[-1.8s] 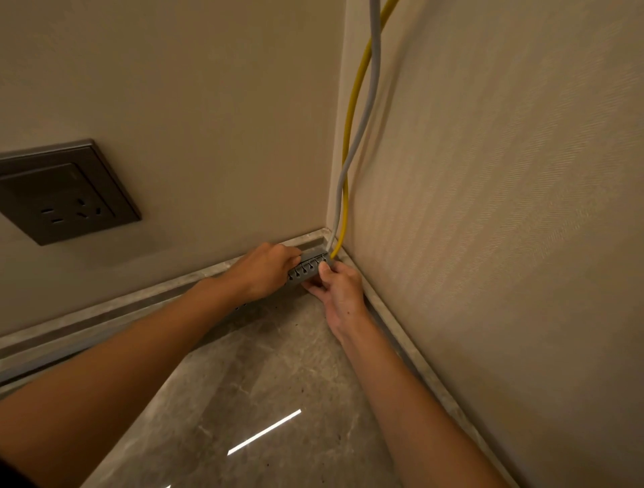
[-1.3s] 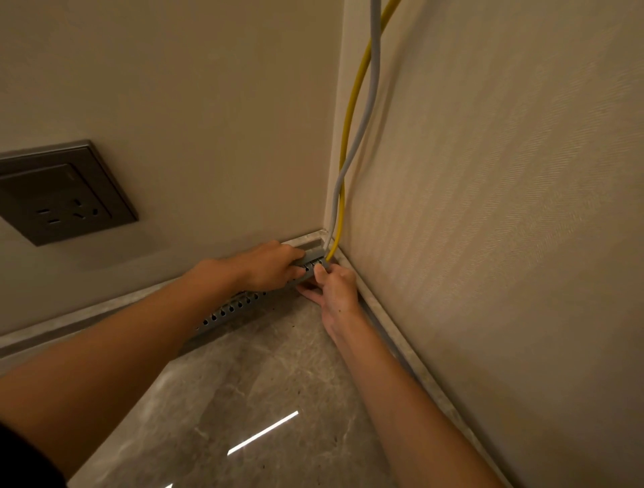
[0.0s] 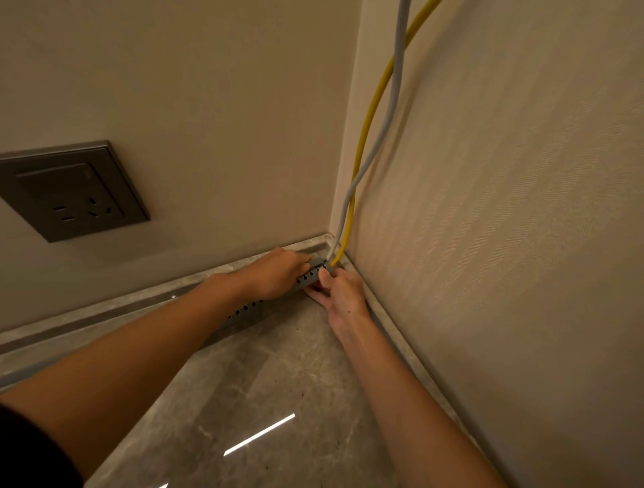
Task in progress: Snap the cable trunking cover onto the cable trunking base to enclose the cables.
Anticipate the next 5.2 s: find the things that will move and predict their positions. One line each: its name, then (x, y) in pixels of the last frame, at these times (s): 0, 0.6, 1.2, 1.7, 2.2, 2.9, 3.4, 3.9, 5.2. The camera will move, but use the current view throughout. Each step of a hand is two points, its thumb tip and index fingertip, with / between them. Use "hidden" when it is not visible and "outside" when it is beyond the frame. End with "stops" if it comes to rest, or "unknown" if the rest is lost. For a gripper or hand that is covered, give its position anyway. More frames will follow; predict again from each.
gray cable trunking cover: (316, 260) (318, 260) (316, 265) (204, 314) (197, 322) (173, 330) (160, 333) (320, 272) (189, 329)
gray slotted cable trunking base: (241, 313) (312, 277) (311, 278) (179, 339) (196, 340) (315, 288) (316, 284) (242, 320) (317, 291)
left hand: (306, 263)/(301, 275) (307, 268)/(305, 271) (298, 284)/(309, 257) (273, 318)/(296, 277) (309, 285)/(309, 276) (304, 280)/(303, 275) (310, 274)/(317, 266) (313, 273)/(317, 272) (311, 295)/(315, 270)
right hand: (315, 273)/(307, 267) (314, 275)/(307, 265) (314, 274)/(309, 265) (323, 283)/(312, 270) (328, 273)/(313, 269) (320, 285)/(308, 276) (323, 277)/(310, 269) (323, 278)/(312, 271) (321, 285)/(310, 279)

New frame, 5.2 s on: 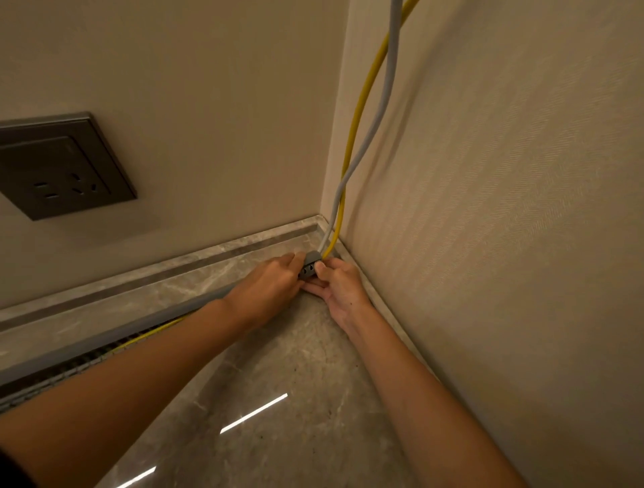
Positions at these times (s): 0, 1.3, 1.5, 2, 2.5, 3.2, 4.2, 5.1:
gray cable trunking cover: (181, 309) (134, 314) (99, 333) (288, 256) (295, 253) (297, 254) (286, 252) (285, 255)
gray slotted cable trunking base: (308, 271) (285, 271) (283, 275) (220, 305) (288, 269) (290, 272) (201, 309) (200, 312)
left hand: (303, 275)/(306, 250) (265, 273)/(254, 270) (267, 271)/(256, 280) (276, 259)/(266, 275) (283, 260)/(293, 251) (276, 279)/(279, 255) (271, 261)/(276, 267) (270, 264)/(266, 274)
right hand: (312, 265)/(301, 259) (305, 252)/(302, 250) (294, 270)/(292, 256) (294, 268)/(293, 258) (295, 265)/(293, 255) (293, 269)/(291, 259) (285, 266)/(291, 256) (286, 268)/(289, 257)

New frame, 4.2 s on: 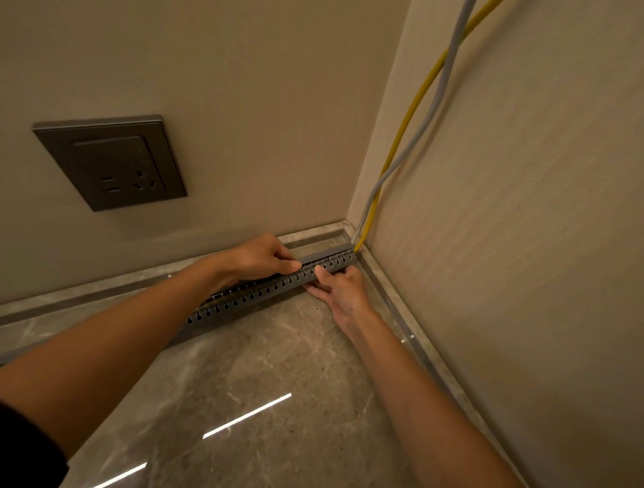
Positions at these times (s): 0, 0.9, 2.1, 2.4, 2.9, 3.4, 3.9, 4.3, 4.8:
gray cable trunking cover: (316, 256) (315, 258) (184, 308) (182, 310) (321, 257) (173, 309) (156, 312) (297, 265) (297, 264)
gray slotted cable trunking base: (231, 305) (231, 307) (183, 327) (157, 334) (315, 271) (317, 269) (305, 276) (288, 283) (231, 301)
left hand: (302, 263)/(304, 269) (300, 266)/(294, 275) (292, 264)/(298, 267) (311, 279)/(306, 257) (309, 276)/(307, 254) (298, 289)/(291, 269) (306, 281)/(300, 265) (283, 273)/(277, 285) (282, 267)/(286, 274)
right hand: (313, 269)/(318, 259) (314, 270)/(316, 260) (311, 269)/(319, 259) (311, 272)/(319, 263) (326, 265)/(322, 257) (332, 262)/(331, 257) (312, 266)/(321, 257) (296, 279)/(309, 263) (294, 276)/(293, 269)

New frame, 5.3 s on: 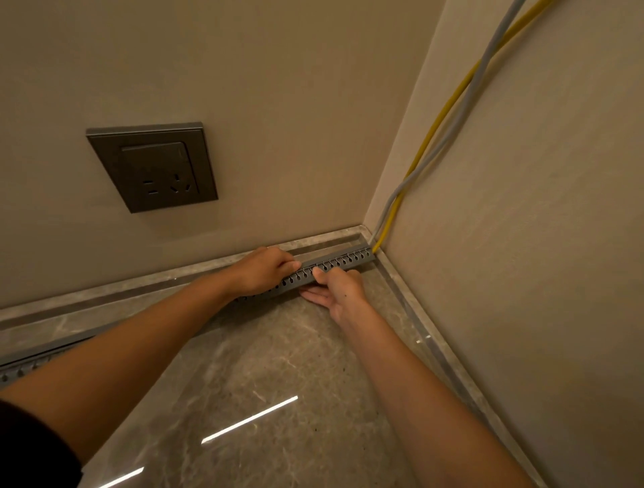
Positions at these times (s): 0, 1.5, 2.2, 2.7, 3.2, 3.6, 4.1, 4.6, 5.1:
gray cable trunking cover: (314, 262) (309, 260) (310, 252) (148, 312) (147, 311) (159, 307) (176, 302) (190, 299) (194, 301)
gray slotted cable trunking base: (287, 284) (233, 303) (235, 296) (302, 269) (306, 270) (314, 264) (315, 264) (165, 318) (167, 324)
left hand: (301, 263)/(286, 280) (298, 263)/(298, 265) (295, 259)/(295, 262) (303, 272)/(299, 260) (301, 272)/(300, 262) (316, 268)/(307, 264) (317, 272)/(312, 263) stops
right hand: (310, 276)/(314, 270) (310, 274)/(311, 279) (310, 272)/(309, 268) (306, 270)/(310, 273) (323, 268)/(319, 265) (329, 266)/(322, 263) (321, 265)/(319, 267) (317, 270)/(316, 269) (323, 273)/(316, 268)

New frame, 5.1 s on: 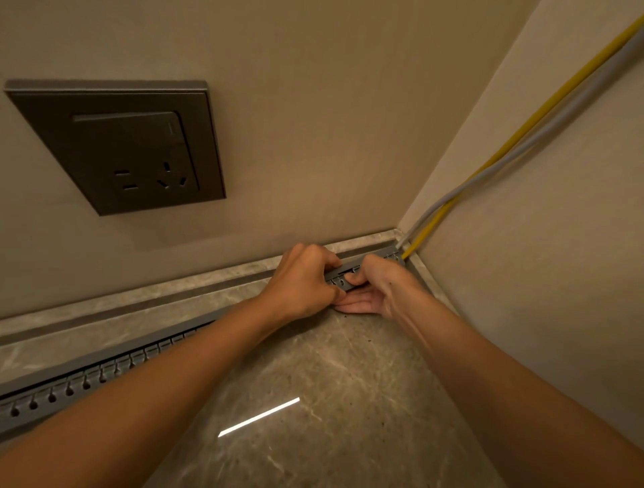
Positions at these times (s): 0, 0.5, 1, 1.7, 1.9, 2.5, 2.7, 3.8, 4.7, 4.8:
gray cable trunking cover: (191, 323) (180, 328) (161, 333) (346, 262) (254, 298) (266, 286) (349, 262) (207, 316) (179, 323) (195, 318)
gray slotted cable trunking base: (156, 350) (134, 358) (331, 283) (248, 317) (243, 319) (260, 306) (266, 308) (200, 341) (124, 367) (144, 362)
left hand: (345, 290)/(343, 273) (348, 292)/(344, 265) (343, 293)/(344, 263) (326, 274)/(318, 281) (327, 281)/(319, 277) (327, 276)/(325, 267) (327, 276)/(327, 264) (345, 286)/(343, 263) (353, 287)/(332, 263) (365, 278)/(352, 254)
right hand: (351, 288)/(340, 280) (341, 289)/(338, 283) (338, 290)/(338, 285) (336, 291)/(332, 288) (333, 288)/(334, 282) (330, 284)/(328, 282) (355, 274)/(351, 278) (402, 283)/(399, 279) (404, 279)/(408, 259) (407, 282)/(416, 254)

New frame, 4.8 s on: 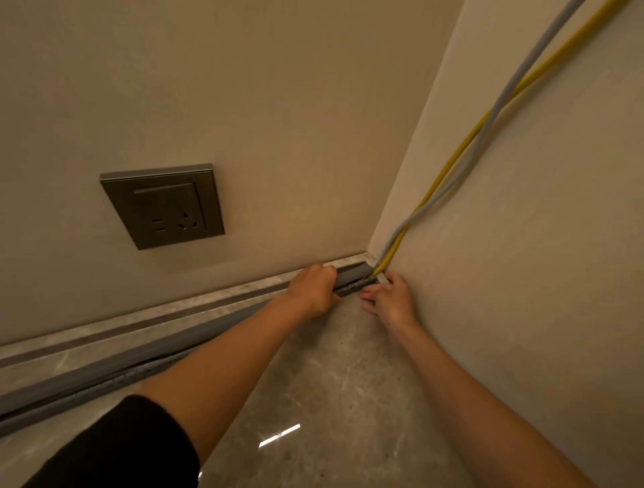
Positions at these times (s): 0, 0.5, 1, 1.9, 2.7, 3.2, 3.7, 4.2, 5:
gray cable trunking cover: (201, 330) (343, 293) (367, 297) (368, 296) (361, 295) (358, 301) (362, 298) (320, 315) (242, 345)
gray slotted cable trunking base: (161, 365) (267, 335) (293, 340) (293, 337) (282, 334) (365, 311) (227, 349) (239, 351) (211, 374)
left hand: (338, 293)/(328, 275) (337, 303)/(341, 302) (367, 301)/(373, 302) (363, 302)/(353, 305) (358, 319)/(370, 309) (358, 311)/(350, 314) (360, 303)/(350, 305) (358, 297)/(352, 306) (364, 314)/(359, 307)
right hand: (374, 295)/(383, 273) (373, 288)/(376, 284) (372, 300)/(366, 298) (366, 302)/(363, 297) (378, 304)/(366, 288) (374, 305)/(362, 297) (379, 298)/(367, 294) (377, 295)/(368, 296) (371, 311)/(366, 307)

